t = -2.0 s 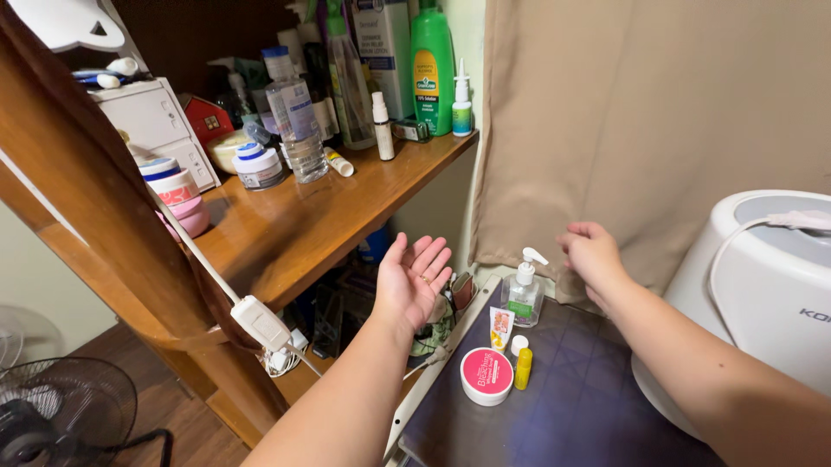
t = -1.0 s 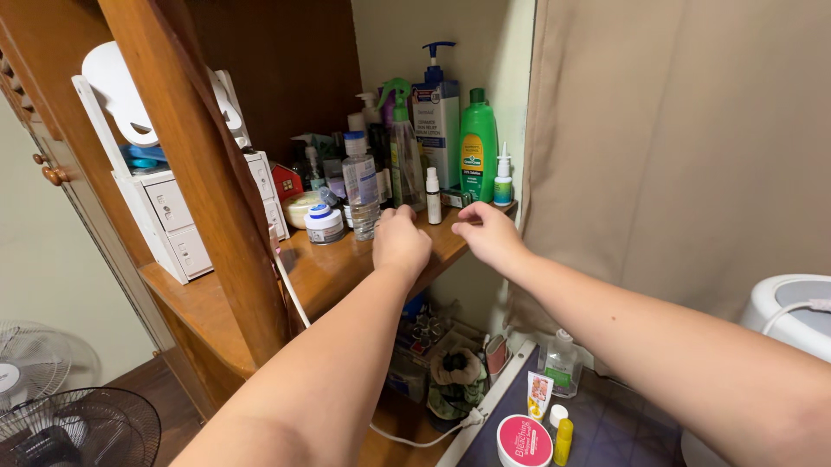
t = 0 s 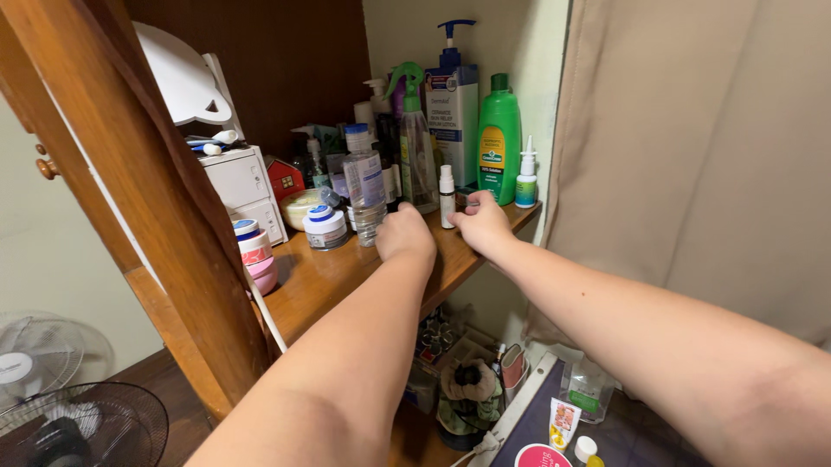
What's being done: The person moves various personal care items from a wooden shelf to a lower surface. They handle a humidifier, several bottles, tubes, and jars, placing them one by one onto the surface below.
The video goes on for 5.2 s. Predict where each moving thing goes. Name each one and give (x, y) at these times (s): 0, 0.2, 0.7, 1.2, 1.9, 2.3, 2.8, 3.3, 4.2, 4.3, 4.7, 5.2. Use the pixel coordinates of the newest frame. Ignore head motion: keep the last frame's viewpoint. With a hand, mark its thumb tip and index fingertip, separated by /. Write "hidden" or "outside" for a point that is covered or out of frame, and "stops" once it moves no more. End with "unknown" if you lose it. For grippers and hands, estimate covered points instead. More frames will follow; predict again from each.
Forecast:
small yellow and white tube: hidden hidden (431, 208) (484, 216) (560, 379) (585, 463) outside outside outside outside outside outside
small white spray bottle: (447, 198) (448, 197) (452, 194) (515, 218) (634, 379) (633, 451) outside outside stops
left hand: (413, 222)/(405, 217) (421, 220)/(400, 213) (423, 220)/(429, 223) (487, 251)/(492, 233) (592, 411)/(579, 396) outside/(589, 465) outside outside outside outside outside (564, 405)/(546, 395)
right hand: (450, 216)/(470, 200) (447, 213)/(467, 194) (447, 210)/(451, 201) (512, 232)/(510, 226) (626, 389)/(623, 376) (624, 464)/(623, 439) outside/(629, 466) outside/(618, 461) outside/(620, 464) outside/(623, 464) (642, 460)/(640, 440) (608, 387)/(610, 371)

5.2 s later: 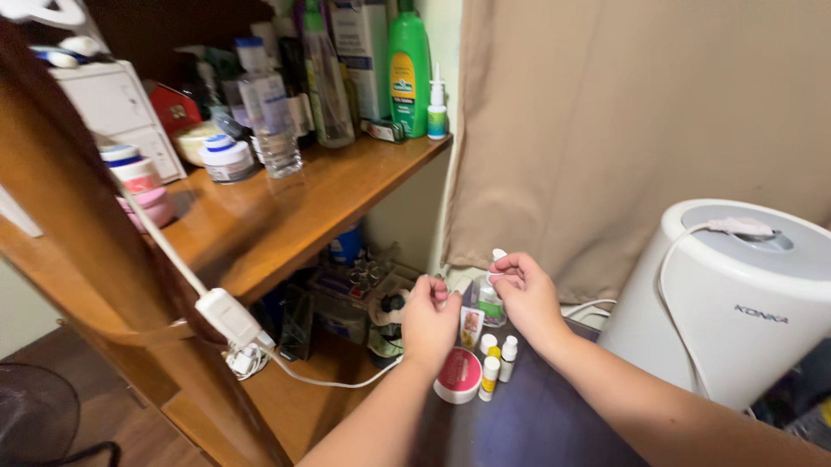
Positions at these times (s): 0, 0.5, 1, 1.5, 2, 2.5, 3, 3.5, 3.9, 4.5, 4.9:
small green glass bottle with gold cap: (383, 131) (383, 131) (383, 131) (383, 131) (377, 129) (380, 124) (362, 114) (356, 123) (359, 128) (386, 119) (437, 191)
left hand: (457, 296)/(443, 291) (382, 147)/(377, 158) (325, 142)/(322, 156) (323, 129)/(322, 145) (313, 124)/(333, 143) (321, 120)/(340, 144) (316, 116)/(335, 142) (318, 120)/(337, 146) (321, 123)/(339, 148) (329, 123)/(347, 147) (356, 129)/(360, 155)
right hand: (496, 280)/(498, 267) (434, 195)/(438, 181) (404, 161)/(408, 153) (389, 135)/(393, 126) (386, 136)/(396, 114) (387, 122)/(398, 125) (362, 130)/(364, 131) (360, 138)/(362, 136) (359, 144)/(363, 141) (380, 143)/(383, 140) (425, 197)/(431, 191)

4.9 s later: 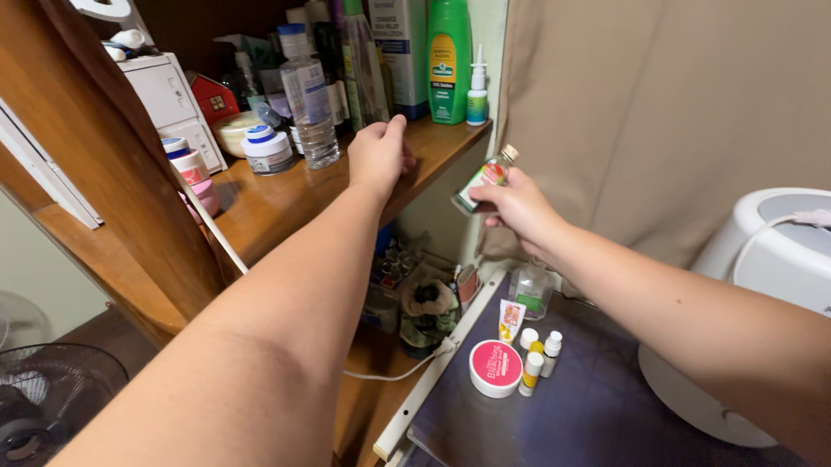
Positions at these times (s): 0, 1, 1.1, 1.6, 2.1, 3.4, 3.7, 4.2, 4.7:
small green glass bottle with gold cap: (484, 182) (565, 335) (565, 338) (560, 333) stops
left hand: (402, 115)/(406, 143) (479, 279)/(484, 286) (478, 282)/(484, 290) (452, 265)/(471, 274) (444, 210)/(469, 221) (341, 90)/(395, 99) (346, 87)/(394, 97) (354, 85)/(399, 98) (359, 79)/(404, 97)
right hand: (474, 189)/(480, 182) (566, 349)/(566, 330) (566, 353)/(566, 335) (583, 343)/(566, 328) (561, 238)/(554, 225) (479, 94)/(482, 86) (476, 97)/(494, 79) (468, 102)/(481, 86) (464, 107)/(483, 88)

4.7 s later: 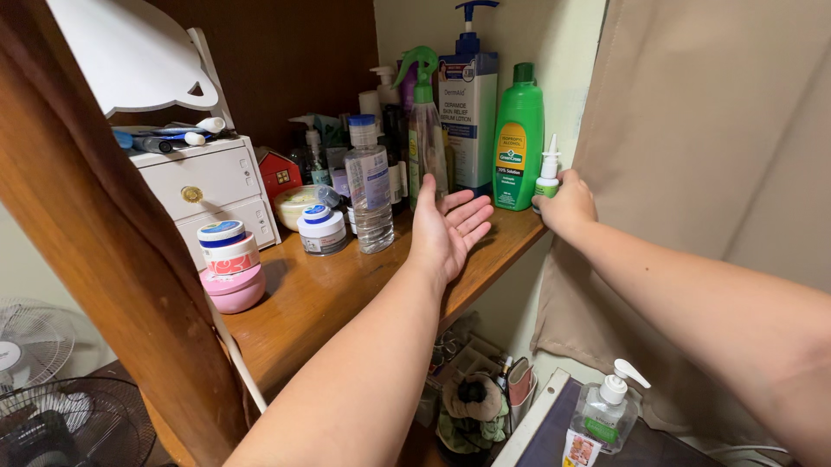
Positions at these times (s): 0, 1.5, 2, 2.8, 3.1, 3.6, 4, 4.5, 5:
white nasal spray bottle with green label: (547, 182) (571, 330) (535, 455) outside outside outside stops
left hand: (427, 175)/(472, 191) (549, 341)/(554, 313) outside/(531, 463) outside outside (528, 386)/(547, 397) (429, 258)/(451, 263) (357, 236)/(388, 243) (363, 232)/(380, 242)
right hand: (537, 199)/(559, 180) (563, 351)/(572, 326) outside/(533, 447) outside outside (589, 390)/(575, 376) (507, 296)/(505, 285) (410, 242)/(437, 210) (376, 230)/(422, 193)

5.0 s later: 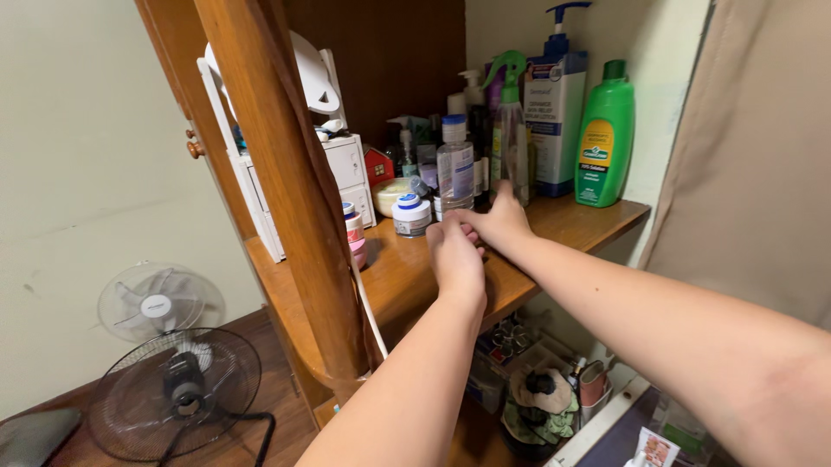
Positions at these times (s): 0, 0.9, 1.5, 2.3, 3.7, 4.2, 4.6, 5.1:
clear bottle with blue cap: (456, 170) (460, 167) (497, 167) (576, 199) (771, 400) (773, 465) outside (745, 465)
left hand: (450, 212)/(462, 223) (445, 205)/(465, 227) (451, 212)/(455, 227) (542, 241)/(543, 230) (636, 382)/(646, 378) (621, 391)/(640, 401) (605, 387)/(624, 401) (581, 356)/(604, 360)
right hand: (457, 214)/(499, 183) (440, 214)/(479, 184) (470, 207)/(500, 188) (564, 246)/(548, 226) (797, 412)/(803, 375) outside/(796, 445) outside/(766, 454) (762, 422)/(801, 391)

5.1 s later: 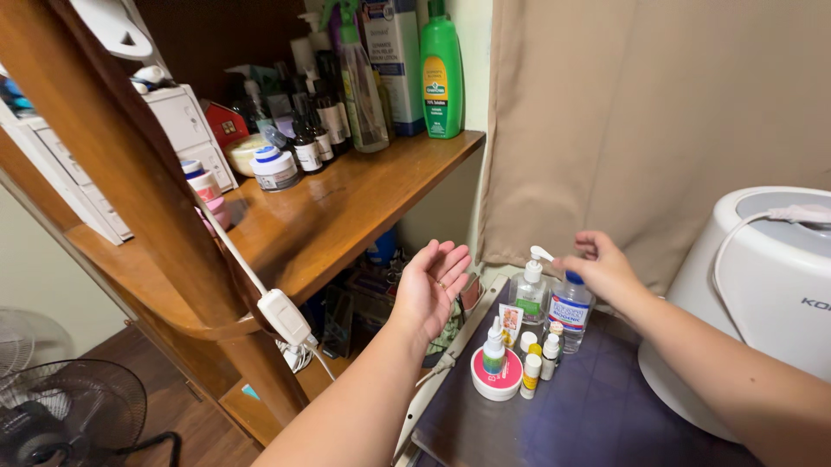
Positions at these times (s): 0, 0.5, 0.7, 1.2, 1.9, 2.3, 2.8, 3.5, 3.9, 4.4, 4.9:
large green rubbing alcohol bottle: (441, 73) (441, 73) (441, 73) (441, 73) (441, 73) (428, 71) (420, 78) (422, 87) (443, 131) (482, 202) (542, 269)
left hand: (432, 243)/(451, 245) (407, 177)/(434, 177) (392, 146)/(420, 149) (352, 103)/(383, 109) (339, 107)/(368, 111) (344, 98)/(374, 104) (348, 99)/(378, 106) (414, 117)/(407, 109) (438, 161)/(429, 143) (477, 234)/(465, 208) (506, 284)/(499, 262)
right hand: (557, 262)/(578, 237) (528, 153)/(526, 144) (512, 130)/(508, 126) (452, 104)/(459, 99) (433, 107)/(460, 86) (427, 108)/(450, 91) (422, 115)/(440, 102) (437, 132)/(443, 121) (454, 168)/(455, 149) (490, 186)/(491, 157) (548, 265)/(545, 222)

